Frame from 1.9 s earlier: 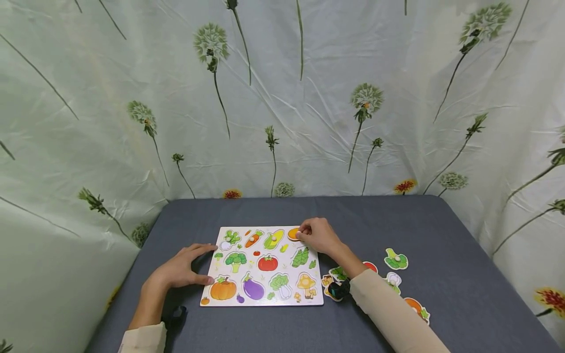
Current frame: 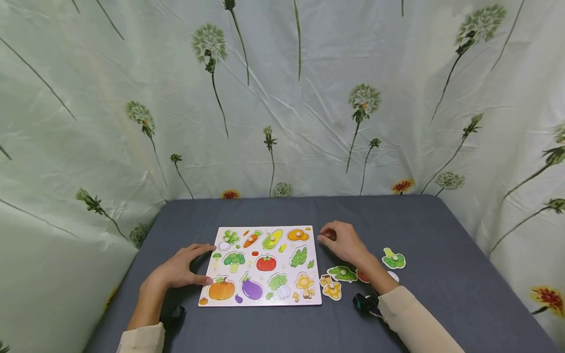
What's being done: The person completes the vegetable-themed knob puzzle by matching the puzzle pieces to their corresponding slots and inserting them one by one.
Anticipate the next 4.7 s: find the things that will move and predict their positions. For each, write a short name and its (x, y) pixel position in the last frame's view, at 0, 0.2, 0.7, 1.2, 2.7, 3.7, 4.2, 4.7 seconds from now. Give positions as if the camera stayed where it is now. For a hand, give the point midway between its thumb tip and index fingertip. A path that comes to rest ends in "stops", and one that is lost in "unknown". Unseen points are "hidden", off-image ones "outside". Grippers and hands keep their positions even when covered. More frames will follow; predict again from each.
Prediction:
green broccoli puzzle piece: (394, 259) (394, 259) (394, 259) (394, 259) (386, 250) (341, 237) (312, 235) (285, 238)
right hand: (317, 239) (330, 239) (364, 244) (385, 254) (387, 252) (340, 240) (312, 237) (282, 239)

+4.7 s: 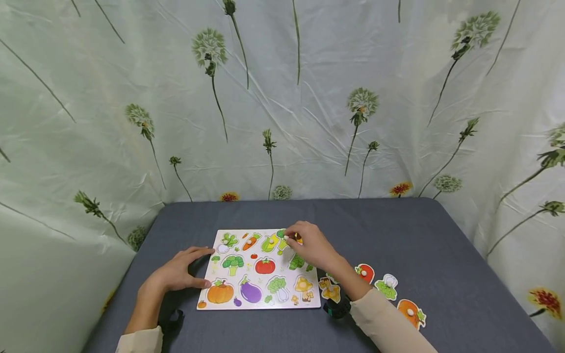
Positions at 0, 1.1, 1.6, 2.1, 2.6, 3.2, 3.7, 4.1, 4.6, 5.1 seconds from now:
green broccoli puzzle piece: (284, 240) (240, 255) (233, 264) stops
right hand: (281, 241) (237, 255) (229, 263) (225, 264) (226, 265) (244, 255) (264, 250) (285, 248) (316, 249) (345, 252)

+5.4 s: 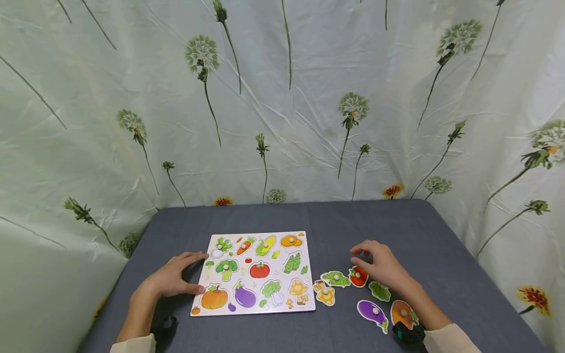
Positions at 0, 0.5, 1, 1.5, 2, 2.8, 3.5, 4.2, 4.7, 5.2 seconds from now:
red tomato puzzle piece: (358, 277) (358, 277) (358, 277) (358, 276) (355, 267) (330, 256) (302, 255) (273, 258) (260, 263) (258, 269)
right hand: (350, 260) (357, 269) (357, 276) (356, 279) (355, 269) (329, 259) (301, 259) (271, 261) (258, 265) (254, 270)

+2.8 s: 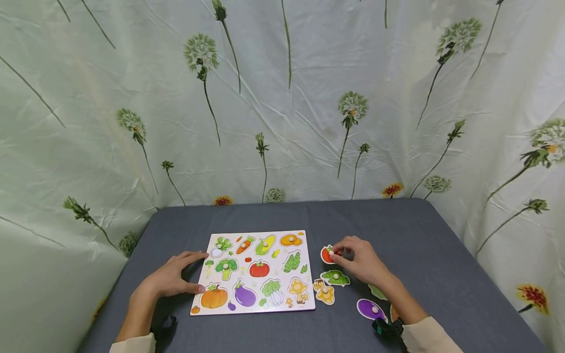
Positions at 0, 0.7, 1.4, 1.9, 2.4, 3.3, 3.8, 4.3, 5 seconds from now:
red tomato puzzle piece: (329, 255) (302, 254) (273, 257) (260, 262) (258, 268) stops
right hand: (329, 258) (301, 258) (271, 260) (257, 264) (253, 270) (255, 271) (256, 268) (273, 263) (317, 266)

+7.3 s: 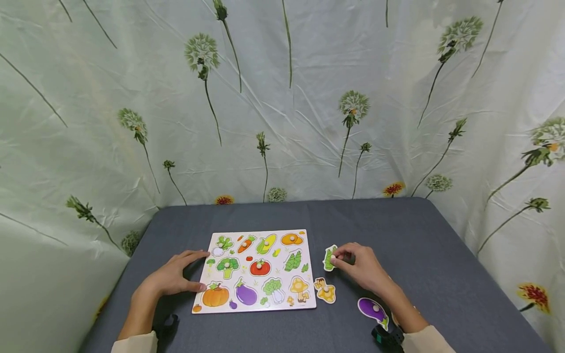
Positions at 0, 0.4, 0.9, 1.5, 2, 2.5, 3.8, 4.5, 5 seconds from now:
green pea pod puzzle piece: (331, 258) (318, 254) (302, 258) (293, 261) stops
right hand: (330, 262) (317, 258) (300, 260) (290, 262) (290, 263) (290, 263) (332, 264) (366, 280) (380, 298)

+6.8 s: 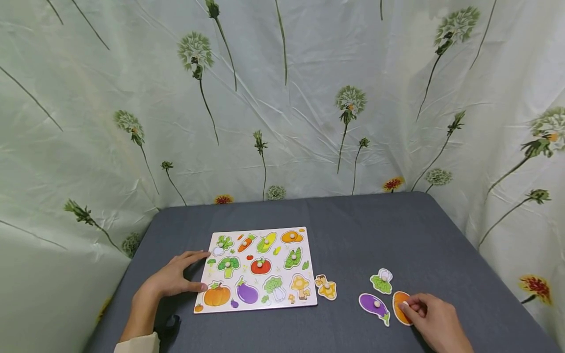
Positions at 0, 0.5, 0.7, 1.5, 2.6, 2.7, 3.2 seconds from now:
orange pumpkin puzzle piece: (405, 308) (388, 283) (376, 271) (331, 257) (268, 269) (262, 272) (246, 283)
right hand: (403, 308) (387, 285) (375, 275) (328, 260) (264, 271) (259, 274) (240, 285)

